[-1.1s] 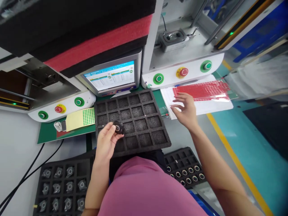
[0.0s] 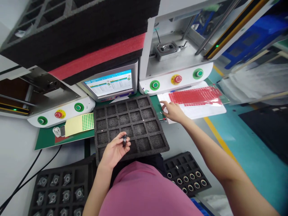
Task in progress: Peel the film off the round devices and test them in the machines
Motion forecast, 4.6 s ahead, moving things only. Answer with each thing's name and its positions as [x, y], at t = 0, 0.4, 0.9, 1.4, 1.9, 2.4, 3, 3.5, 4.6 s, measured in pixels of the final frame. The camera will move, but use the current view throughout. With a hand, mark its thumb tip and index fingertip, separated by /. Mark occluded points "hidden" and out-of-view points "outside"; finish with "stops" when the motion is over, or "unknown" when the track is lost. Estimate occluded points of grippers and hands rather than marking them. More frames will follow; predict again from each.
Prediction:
round black smartwatch body: [125, 140] [123, 141] [122, 143] [120, 143] [122, 142] [122, 141] [123, 145] [129, 148] [123, 149]
clear protective film: hidden hidden hidden hidden hidden [162, 111] [136, 132] [136, 143] [123, 148]
left hand: [124, 140]/[125, 134] [123, 140]/[123, 134] [123, 144]/[123, 135] [122, 136]/[124, 138] [122, 135]/[126, 138] [122, 135]/[129, 136] [118, 139]/[134, 139] [135, 147]/[135, 142] [121, 145]/[132, 141]
right hand: [162, 111]/[159, 103] [157, 111]/[157, 105] [158, 111]/[159, 107] [167, 115]/[161, 109] [162, 117]/[163, 116] [165, 113]/[168, 116] [140, 137]/[143, 140] [142, 134]/[142, 140] [129, 149]/[128, 149]

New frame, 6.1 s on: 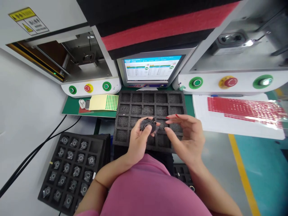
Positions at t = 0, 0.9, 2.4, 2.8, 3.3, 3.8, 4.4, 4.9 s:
round black smartwatch body: [148, 126] [152, 126] [149, 126] [132, 110] [125, 97] stops
left hand: [152, 123]/[152, 119] [146, 120]/[154, 120] [150, 123]/[151, 120] [133, 107]/[133, 108] [127, 100]/[127, 98] [115, 123]/[113, 119] [108, 143]/[107, 135] [82, 158]/[85, 153]
right hand: [164, 128]/[175, 117] [160, 135]/[174, 130] [155, 127]/[166, 114] [169, 120]/[184, 112] [181, 130]/[192, 125] [185, 130]/[197, 131] [159, 133]/[166, 131] [147, 144]/[150, 145]

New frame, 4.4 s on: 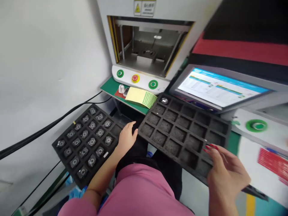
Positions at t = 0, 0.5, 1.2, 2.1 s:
round black smartwatch body: [108, 124] [108, 124] [108, 121] [181, 124]
left hand: [135, 130]/[136, 122] [104, 129]/[107, 127] [113, 121]/[108, 120] [181, 122]/[183, 124]
right hand: [211, 148]/[217, 150] [188, 151]/[191, 154] [192, 156]/[196, 156] [214, 154]/[216, 151]

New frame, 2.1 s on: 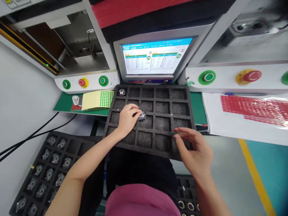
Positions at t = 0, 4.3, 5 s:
clear protective film: hidden [167, 148] [189, 119]
left hand: [140, 113]/[142, 114] [125, 138]/[134, 138] [130, 138]/[134, 137]
right hand: [175, 135]/[176, 130] [172, 139]/[193, 129] [202, 108]/[213, 105]

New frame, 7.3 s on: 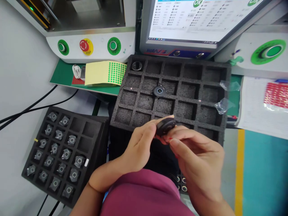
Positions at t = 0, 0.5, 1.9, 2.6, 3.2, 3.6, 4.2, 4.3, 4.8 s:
round black smartwatch body: [166, 126] [163, 128] [167, 133] [177, 140] [181, 142] [178, 136] [197, 145] [196, 143] [190, 140]
left hand: [153, 121]/[174, 118] [161, 136]/[175, 112] [156, 125]/[183, 135] [175, 149]/[180, 141] [171, 147]/[182, 140] [171, 142]/[175, 133] [179, 149]/[194, 135] [179, 148]/[196, 134] [178, 145]/[185, 135]
right hand: [168, 139]/[171, 143] [166, 139]/[167, 146] [174, 132]/[161, 120] [177, 142]/[174, 138] [180, 143]/[180, 143] [180, 138]/[176, 134] [198, 145]/[194, 146] [195, 144]/[193, 145] [191, 139]/[186, 136]

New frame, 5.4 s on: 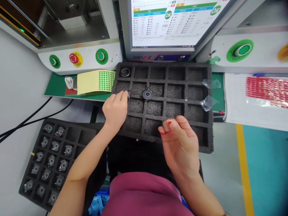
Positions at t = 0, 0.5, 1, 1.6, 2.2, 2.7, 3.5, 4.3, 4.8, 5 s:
round black smartwatch body: [147, 94] [147, 94] [147, 94] [147, 94] [149, 93] [161, 115] [173, 126] [175, 127] [174, 129] [172, 130]
left hand: [125, 96]/[129, 93] [156, 132]/[155, 128] [148, 133]/[151, 135] [156, 136]/[160, 140] [149, 97]/[145, 91] [174, 118]/[170, 111] [171, 133]/[178, 115] [174, 135]/[183, 113] [176, 138]/[183, 109] [175, 140]/[185, 110]
right hand: [169, 122]/[178, 120] [171, 132]/[172, 126] [163, 139]/[171, 124] [154, 136]/[157, 136] [182, 133]/[184, 135] [172, 131]/[178, 135] [175, 133]/[175, 142] [177, 133]/[177, 146] [173, 135]/[176, 147] [172, 136]/[175, 145]

